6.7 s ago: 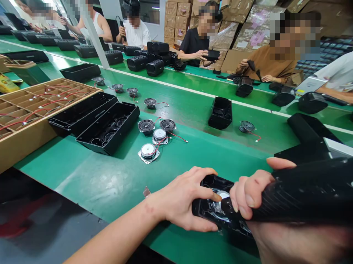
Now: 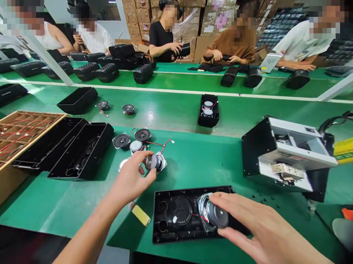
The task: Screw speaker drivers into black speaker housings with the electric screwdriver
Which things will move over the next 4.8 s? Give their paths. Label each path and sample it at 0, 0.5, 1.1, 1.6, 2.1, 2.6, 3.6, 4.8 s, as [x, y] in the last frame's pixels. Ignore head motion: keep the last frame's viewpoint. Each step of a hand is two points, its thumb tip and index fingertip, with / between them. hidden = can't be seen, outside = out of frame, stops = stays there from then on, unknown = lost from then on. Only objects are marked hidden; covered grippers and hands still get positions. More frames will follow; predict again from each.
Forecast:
round speaker driver with red wire: [213, 211] [207, 209] [207, 208] [199, 204] [203, 206] [208, 209] stops
round speaker driver with red wire: [156, 162] [157, 207] [154, 204] [149, 209] [161, 219] [185, 211] stops
left hand: [153, 170]/[155, 159] [153, 219]/[160, 201] [151, 213]/[155, 198] [142, 220]/[148, 199] [152, 229]/[165, 207] [178, 222]/[193, 211] [181, 223]/[188, 208] [182, 222]/[188, 210]
right hand: [221, 225]/[211, 202] [215, 218]/[205, 202] [213, 216]/[204, 201] [197, 207]/[196, 209] [196, 209]/[191, 216] [220, 224]/[210, 222] [218, 217]/[208, 205] [218, 215]/[207, 206]

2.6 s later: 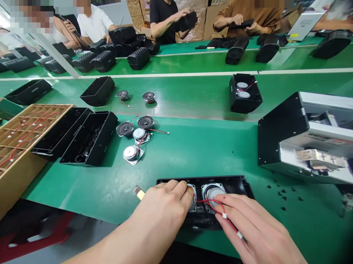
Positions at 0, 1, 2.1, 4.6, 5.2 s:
black speaker housing: [204, 202] [204, 202] [204, 202] [214, 189] [214, 189]
round speaker driver with red wire: [214, 197] [216, 196] [215, 196] [229, 188] [230, 189]
left hand: [181, 208]/[197, 198] [185, 209]/[192, 195] [185, 208]/[192, 197] [216, 206]/[235, 190] [220, 208]/[237, 190]
right hand: [227, 214]/[215, 210] [225, 206]/[215, 193] [225, 204]/[213, 194] unknown

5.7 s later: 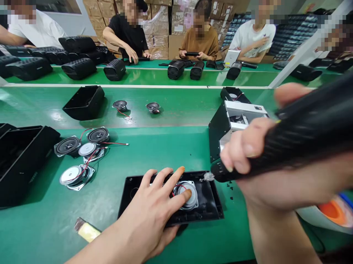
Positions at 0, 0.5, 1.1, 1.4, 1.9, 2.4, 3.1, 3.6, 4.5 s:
black electric screwdriver: [292, 133] [252, 124] [249, 133] [246, 138] [298, 123] outside [257, 133] [193, 150] [177, 153]
black speaker housing: [171, 198] [171, 199] [172, 199] [172, 199] [171, 199] [167, 198] [173, 198] [180, 200] [178, 201]
left hand: [178, 220]/[190, 195] [177, 223]/[190, 195] [179, 222]/[190, 194] [180, 222]/[190, 192] [179, 209]/[186, 196] [191, 216]/[183, 191] [172, 219]/[183, 196] [168, 224]/[185, 194] [173, 224]/[185, 194]

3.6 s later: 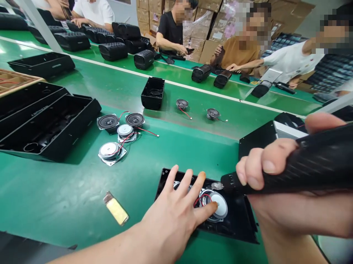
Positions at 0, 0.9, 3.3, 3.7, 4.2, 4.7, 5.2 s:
black electric screwdriver: [298, 167] [260, 163] outside outside outside [349, 150] [289, 142]
black speaker housing: [207, 206] [205, 207] [203, 198] [203, 198] [203, 198] [203, 198] [199, 205]
round speaker driver with red wire: [182, 105] [182, 105] [213, 105] [192, 140] [140, 150] [143, 150] [147, 151]
left hand: [191, 226]/[215, 202] [199, 228]/[216, 202] [219, 112]/[214, 109] [197, 140]/[187, 145] [155, 150]/[149, 149] [164, 154]/[164, 149] [181, 228]/[191, 193]

